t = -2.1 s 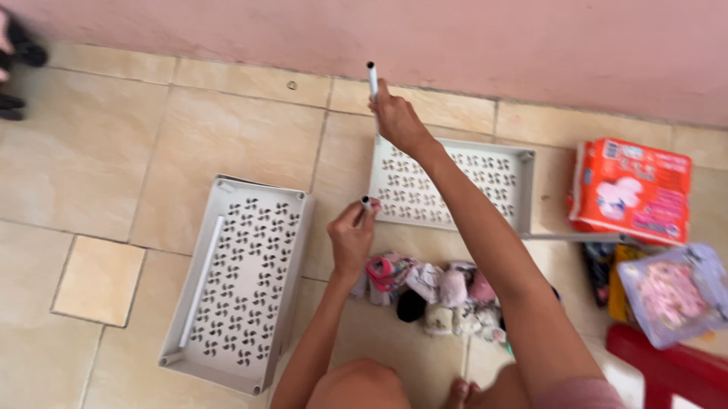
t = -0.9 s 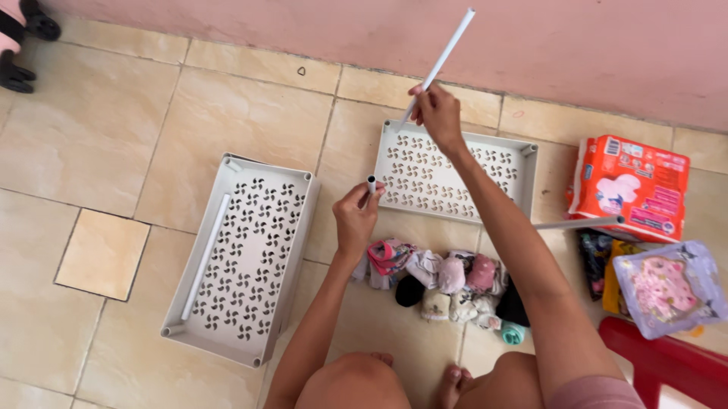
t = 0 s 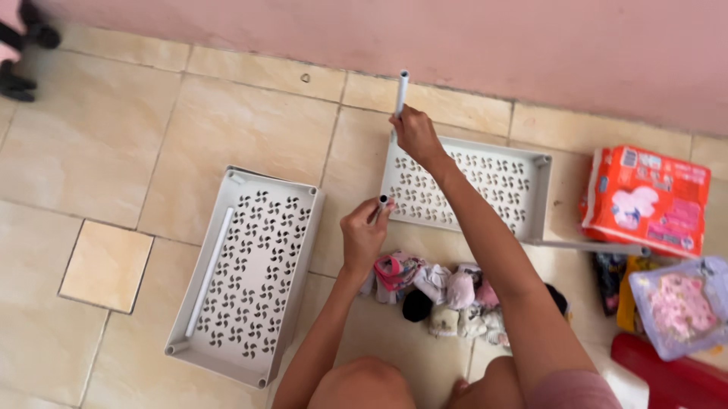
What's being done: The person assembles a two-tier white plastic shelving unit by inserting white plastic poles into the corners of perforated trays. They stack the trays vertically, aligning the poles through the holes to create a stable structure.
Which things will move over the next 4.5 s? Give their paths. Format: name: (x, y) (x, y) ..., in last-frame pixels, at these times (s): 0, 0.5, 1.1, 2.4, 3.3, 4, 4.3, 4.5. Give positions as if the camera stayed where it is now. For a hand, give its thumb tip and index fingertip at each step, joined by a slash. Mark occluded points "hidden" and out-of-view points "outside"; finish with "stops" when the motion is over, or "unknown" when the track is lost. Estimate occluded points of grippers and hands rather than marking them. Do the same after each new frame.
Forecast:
white plastic pole: (209, 273) (209, 273) (209, 273) (229, 313) (532, 272) (615, 153) (612, 135) (612, 131)
white plastic pole: (382, 206) (379, 204) (395, 207) stops
left hand: (390, 204)/(387, 198) (384, 208)/(380, 203) (265, 287)/(265, 277) (211, 348)/(185, 335) (498, 265)/(496, 246) (457, 257)/(448, 238) (405, 236)/(382, 217) (407, 213)/(401, 197)
right hand: (393, 117)/(399, 117) (413, 135)/(411, 134) (292, 247)/(279, 242) (232, 340)/(218, 330) (587, 325)/(592, 310) (598, 152)/(591, 153) (601, 133)/(599, 138) (601, 130)/(601, 135)

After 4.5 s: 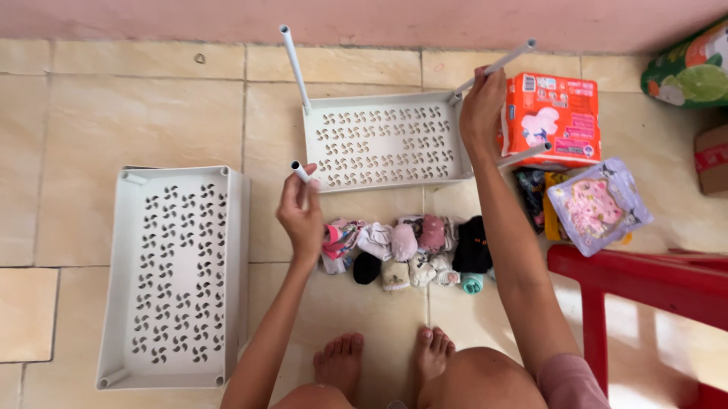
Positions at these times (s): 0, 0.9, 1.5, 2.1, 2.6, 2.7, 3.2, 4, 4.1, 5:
white plastic pole: (493, 68) (507, 65) (483, 61) (524, 36) (530, 80) (511, 88) (498, 88) (493, 89) (489, 90) (564, 31)
white plastic pole: (305, 176) (305, 176) (304, 175) (295, 184) (286, 183) (288, 183) (286, 183) (284, 184) (283, 182) (284, 176)
left hand: (317, 182)/(307, 167) (313, 178)/(313, 171) (310, 180)/(311, 175) (306, 189)/(304, 180) (296, 184)/(296, 178) stops
right hand: (481, 67)/(482, 72) (493, 64)/(492, 68) (470, 68)/(476, 68) (538, 41)/(531, 21) (514, 83)/(515, 86) (498, 89)/(500, 93) (486, 87)/(490, 94) (480, 91)/(483, 93) (477, 94)/(481, 94) (525, 61)/(520, 62)

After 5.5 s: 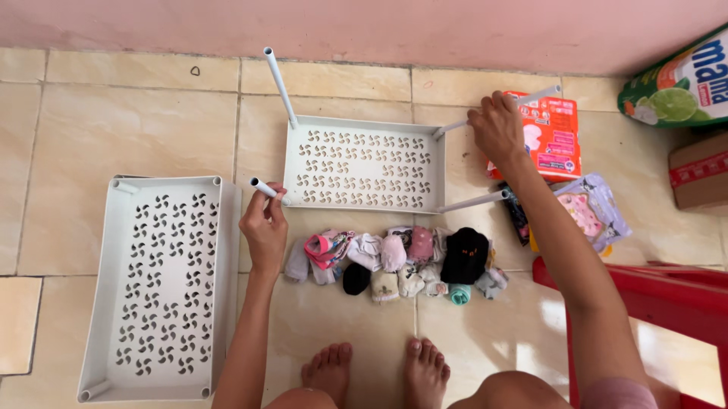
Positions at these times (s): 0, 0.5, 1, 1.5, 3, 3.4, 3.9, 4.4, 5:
white plastic pole: (498, 110) (476, 110) (475, 98) (473, 101) (472, 109) stops
white plastic pole: (268, 191) (269, 191) (271, 189) (277, 190) (272, 191) (273, 190) (281, 187) (283, 177) (290, 176)
white plastic pole: (474, 202) (474, 202) (474, 202) (474, 202) (478, 205) (480, 201) (486, 192) (483, 199) (486, 192)
left hand: (278, 191)/(278, 184) (276, 192)/(277, 184) (276, 191)/(276, 185) (278, 195)/(277, 190) (285, 185)/(290, 198) (288, 187)/(291, 205) (293, 185)/(292, 206) (291, 183)/(290, 208) (294, 202)/(274, 193)
right hand: (473, 121)/(478, 120) (470, 119)/(475, 122) (456, 117)/(458, 118) (456, 120)/(457, 125) (457, 195)/(453, 209) (460, 186)/(459, 212) (456, 186)/(459, 210) (456, 191)/(458, 217) (457, 202)/(472, 196)

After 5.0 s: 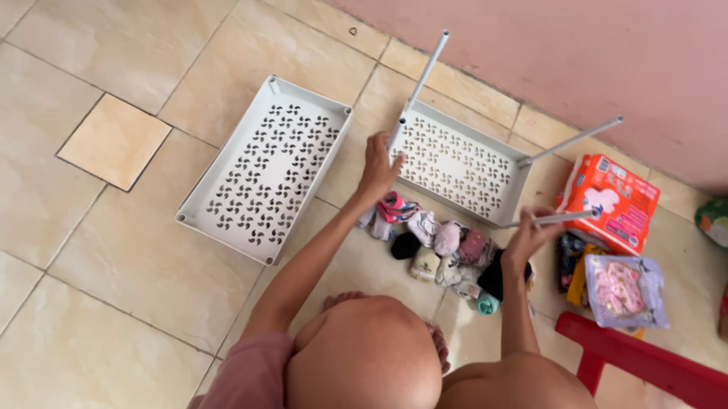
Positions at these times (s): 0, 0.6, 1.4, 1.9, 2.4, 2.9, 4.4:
white perforated plastic tray: (267, 168) (267, 168) (254, 176) (267, 101) (504, 95) (591, 63) (538, 98)
left hand: (402, 149)/(390, 137) (210, 236)/(188, 250) (216, 254)/(203, 254) (192, 225)/(164, 214) (373, 108)/(349, 62) outside outside/(457, 25)
right hand: (530, 210)/(546, 210) (396, 226)/(396, 224) (396, 231)/(390, 231) (490, 193)/(490, 192) outside/(675, 124) outside (670, 158)/(654, 140)

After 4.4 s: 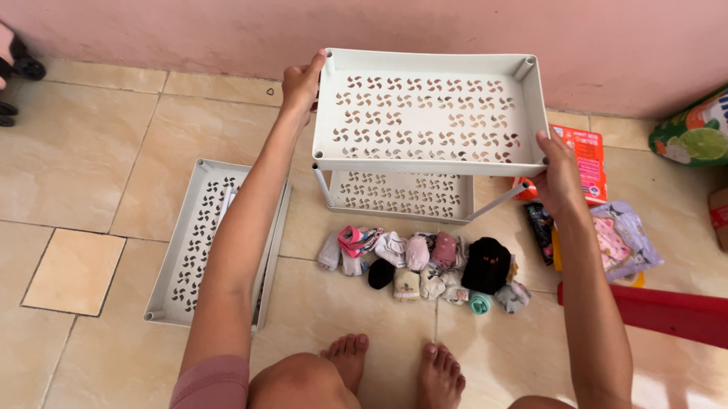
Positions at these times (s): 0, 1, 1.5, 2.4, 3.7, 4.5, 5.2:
white perforated plastic tray: (428, 111) (423, 120) (425, 119) (423, 118) (412, 122) stops
white plastic pole: (322, 186) (322, 186) (322, 186) (322, 186) (334, 172) (331, 172) hidden
left hand: (322, 53)/(328, 77) (304, 116)/(319, 133) (311, 144)/(319, 159) (305, 147)/(314, 159) (307, 173)/(320, 166) (291, 175)/(310, 167) (309, 160)/(322, 167)
right hand: (541, 133)/(528, 120) (545, 140)/(534, 131) (550, 166)/(527, 173) (551, 170)/(526, 176) (307, 172)/(310, 166) (314, 174)/(313, 172) (320, 177)/(315, 173)

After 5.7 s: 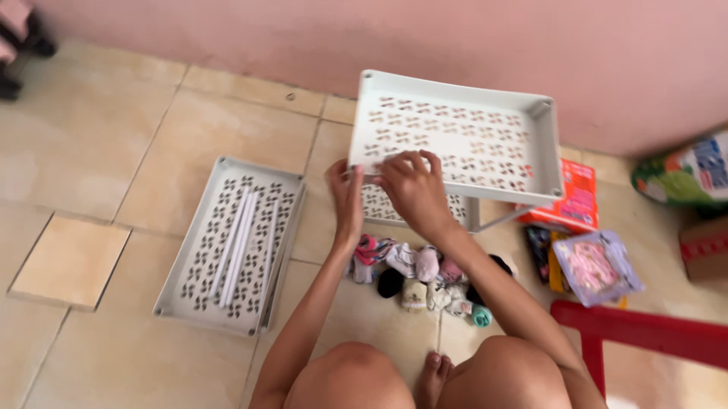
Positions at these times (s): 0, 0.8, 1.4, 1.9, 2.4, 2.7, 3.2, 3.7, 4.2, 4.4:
white perforated plastic tray: (384, 207) (421, 186) (467, 214) (476, 214) (485, 220) (488, 219) (491, 217) (470, 206) (455, 170) (455, 170)
white perforated plastic tray: (455, 136) (469, 120) (496, 125) (509, 126) (501, 122) (494, 118) (476, 116) (443, 116) (485, 119) (482, 115)
white plastic pole: hidden (381, 138) hidden hidden hidden hidden hidden hidden (427, 114) (427, 114)
white plastic pole: (500, 220) (485, 229) (485, 226) hidden hidden hidden hidden (434, 222) (456, 220) hidden
left hand: (358, 171)/(348, 163) (386, 91)/(361, 76) (568, 186)/(564, 157) (555, 182)/(570, 168) (547, 184)/(560, 165) (540, 184)/(555, 169) (529, 180)/(541, 167) (521, 191)/(507, 184) (502, 201)/(491, 201) (507, 202)/(497, 199)
right hand: (386, 183)/(383, 170) (493, 228)/(485, 217) (543, 191)/(549, 184) (521, 169)/(518, 165) (522, 167)/(519, 170) (517, 168)/(512, 175) (509, 168)/(510, 176) (516, 166)/(511, 166) (434, 217)/(428, 218) (455, 205)/(437, 213)

